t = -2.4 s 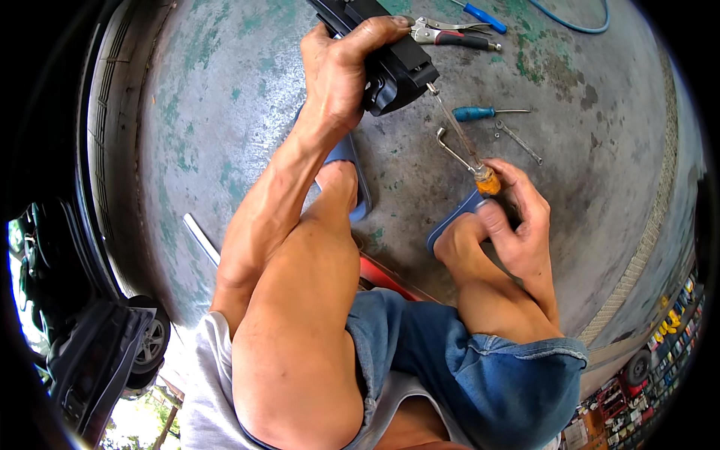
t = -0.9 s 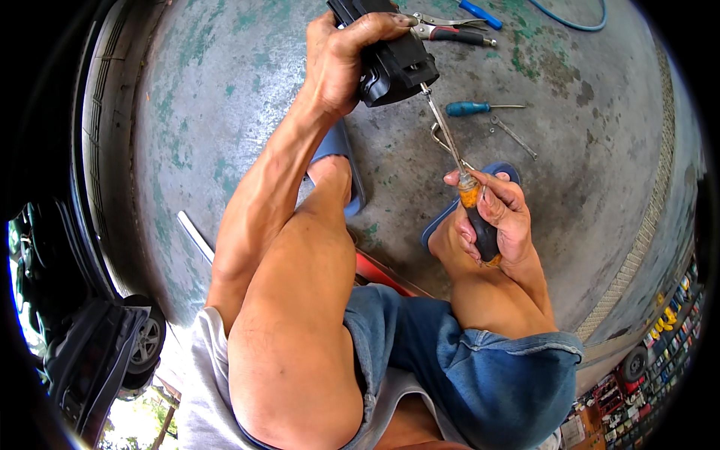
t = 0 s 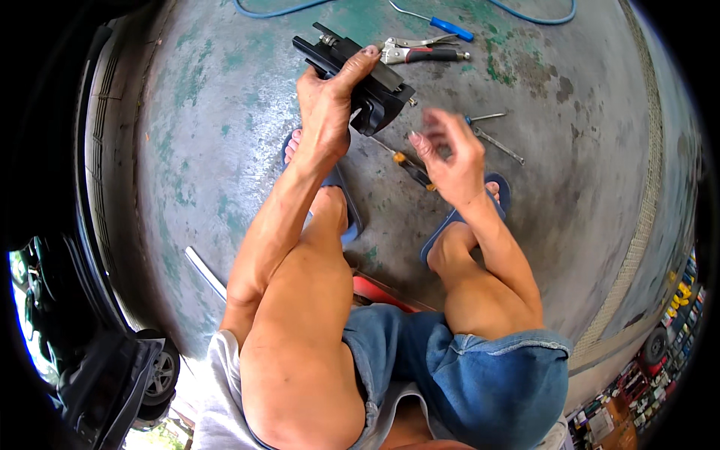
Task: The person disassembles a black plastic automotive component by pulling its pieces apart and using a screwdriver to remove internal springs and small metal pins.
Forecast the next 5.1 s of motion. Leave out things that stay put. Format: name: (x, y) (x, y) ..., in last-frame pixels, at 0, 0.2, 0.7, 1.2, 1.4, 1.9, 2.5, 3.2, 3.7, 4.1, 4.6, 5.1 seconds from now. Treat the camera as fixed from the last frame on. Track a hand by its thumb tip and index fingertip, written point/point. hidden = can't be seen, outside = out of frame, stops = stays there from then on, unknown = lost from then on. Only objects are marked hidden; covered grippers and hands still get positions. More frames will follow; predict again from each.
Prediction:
black plastic housing with metal spring: (349, 65) (360, 68) (344, 71) (361, 91) (357, 91) (363, 92) (367, 90) (378, 96) (377, 91) (376, 89) (387, 87) (379, 73)
black forked plastic bracket: (380, 99) (391, 104) (377, 98) (377, 108) (374, 109) (379, 105) (382, 102) (395, 121) (397, 118) (399, 120) (411, 128) (418, 118)
long metal bolt with black block: (406, 94) (422, 100) (424, 116) (449, 130) (418, 143) (456, 131) (469, 126) (433, 105) (435, 101) (426, 111) (435, 118) (445, 127)
left hand: (368, 53)/(363, 59) (381, 59)/(374, 62) (355, 47)/(362, 60) (331, 46)/(376, 62) (325, 46)/(383, 61) (329, 48)/(383, 66) (334, 48)/(380, 66) (372, 54)/(406, 64) (376, 57)/(403, 72) (373, 59)/(398, 72) (391, 64)/(408, 77) (416, 77)/(402, 60)
right hand: (409, 142)/(422, 117) (399, 115)/(417, 78) (414, 127)/(423, 102) (455, 124)/(441, 119) (424, 141)/(418, 137) (440, 137)/(445, 125) (451, 131)/(461, 118) (420, 109)/(426, 94) (415, 106)/(429, 77) (430, 135)/(436, 93) (438, 140)/(454, 92) (442, 150)/(458, 115)

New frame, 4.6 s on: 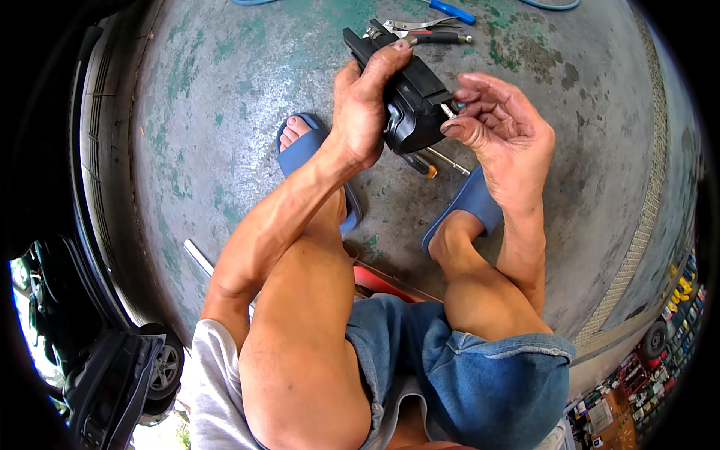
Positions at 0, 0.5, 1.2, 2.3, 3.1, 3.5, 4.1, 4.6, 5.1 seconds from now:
black plastic housing with metal spring: (388, 70) (379, 54) (384, 57) (397, 67) (368, 64) (369, 66) (395, 71) (406, 67) (403, 59)
black forked plastic bracket: (414, 112) (421, 102) (429, 102) (436, 106) (404, 92) (409, 95) (438, 105) (447, 110) (444, 100)
long metal bolt with black block: (440, 102) (451, 112) (454, 116) (461, 106) (465, 104) (446, 100) hidden hidden hidden
left hand: (392, 45)/(410, 59) (420, 58)/(404, 42) (448, 83)/(403, 30) (422, 56)/(424, 64) (387, 42)/(399, 53) (390, 46)/(402, 58) (433, 67)/(430, 63) (325, 27)/(430, 46) (334, 27)/(427, 43)
right hand: (443, 125)/(460, 75) (448, 137)/(464, 99) (449, 135)/(465, 93) (418, 118)/(458, 77) (455, 114)/(468, 102) (455, 109)/(448, 82) (406, 135)/(450, 72) (410, 136)/(453, 74) (407, 121)/(449, 84)

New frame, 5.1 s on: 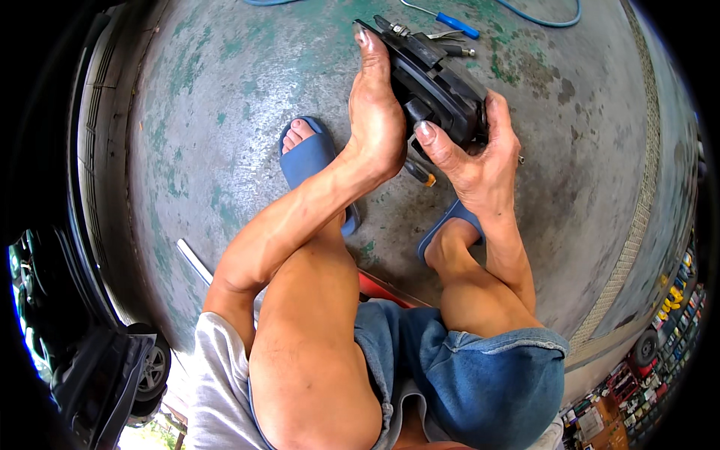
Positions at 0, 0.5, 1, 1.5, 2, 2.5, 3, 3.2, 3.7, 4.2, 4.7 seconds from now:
black plastic housing with metal spring: (416, 70) (400, 66) (411, 62) (352, 46) (338, 48) (348, 49) (382, 65) (389, 64) (304, 45) (301, 61) (318, 67)
black forked plastic bracket: (452, 110) (442, 108) (454, 111) (452, 120) (445, 128) (453, 129) (453, 129) (459, 131) (473, 116) (402, 106) (395, 111)
left hand: (354, 33)/(438, 56) (317, 29)/(403, 39) (348, 27)/(444, 45) (314, 22)/(357, 14) (267, 24)/(340, 12) (268, 21)/(353, 9) (312, 27)/(392, 36) (318, 27)/(397, 38) (230, 41)/(292, 13) (235, 52)/(291, 29) (260, 46)/(316, 32)
right hand: (418, 129)/(457, 96) (409, 133)/(455, 90) (417, 128)/(467, 90) (430, 142)/(474, 108) (428, 158)/(482, 102) (432, 166)/(486, 105) (429, 165)/(482, 107) (432, 165)/(486, 108) (457, 148)/(499, 105) (408, 127)/(426, 93) (404, 133)/(404, 93)

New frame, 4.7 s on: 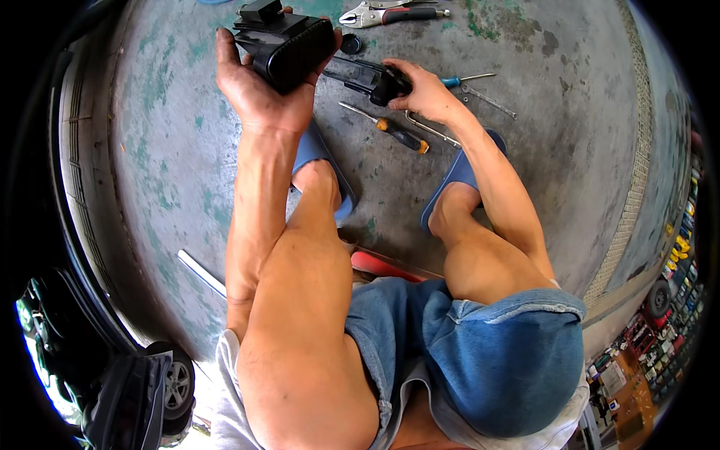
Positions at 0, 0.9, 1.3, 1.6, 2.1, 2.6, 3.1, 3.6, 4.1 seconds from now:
black plastic housing with metal spring: (287, 47) (308, 50) (329, 53) (310, 34) hidden (644, 186) (654, 177) (650, 152) (653, 158)
long metal bolt with black block: hidden (428, 50) (413, 60) (413, 60) (413, 60) hidden hidden hidden hidden
left hand: (222, 38)/(279, 12) (246, 32)/(303, 15) (286, 14)/(333, 19) outside unknown
right hand: (389, 103)/(383, 63) (422, 57)/(423, 39) (469, 87)/(471, 77) (538, 126)/(541, 112) unknown

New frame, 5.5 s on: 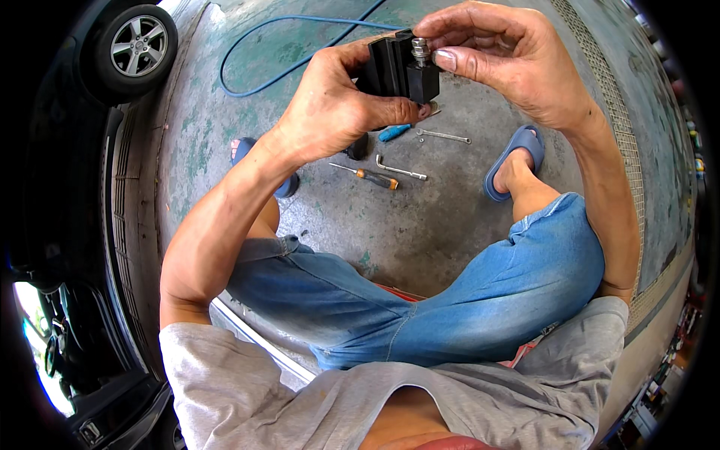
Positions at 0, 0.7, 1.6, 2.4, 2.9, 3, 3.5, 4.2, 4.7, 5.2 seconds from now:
black plastic housing with metal spring: (399, 70) (399, 74) (397, 76) (397, 76) (396, 76) (395, 76) (391, 72) (377, 58) stops
left hand: (423, 115)/(420, 72) (419, 115)/(419, 51) (411, 113)/(417, 46) (408, 112)/(420, 35) (406, 111)/(423, 35) (406, 110)/(423, 35) (390, 90)/(411, 23) (381, 73)/(372, 13) (383, 88)/(380, 20) (385, 88)/(380, 20)
right hand: (444, 61)/(422, 33) (444, 68)/(425, 37) (446, 69)/(424, 39) stops

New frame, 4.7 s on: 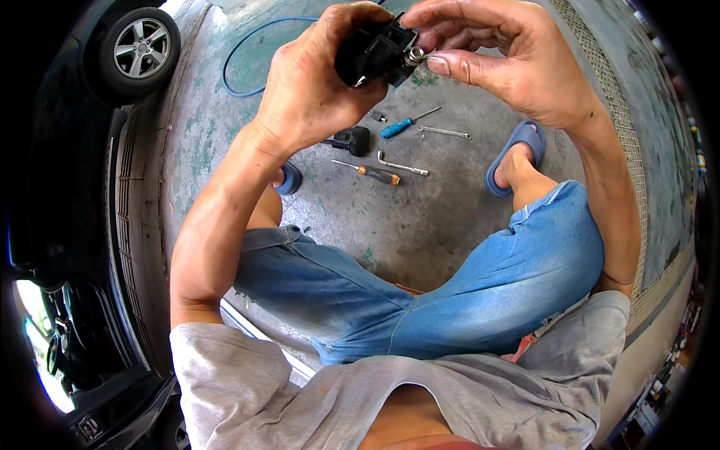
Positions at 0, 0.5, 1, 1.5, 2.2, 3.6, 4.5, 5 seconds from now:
left hand: (381, 79)/(376, 15) (382, 79)/(376, 15) (379, 84)/(376, 20) (382, 92)/(378, 30) (384, 93)/(382, 33) (384, 92)/(377, 32) (380, 97)/(371, 33) (377, 98)/(370, 36)
right hand: (438, 63)/(410, 22) (438, 62)/(410, 22) (436, 64)/(408, 24) (436, 60)/(406, 27) (435, 60)/(411, 27) (439, 57)/(419, 28) (435, 60)/(425, 34) (429, 58)/(426, 29)

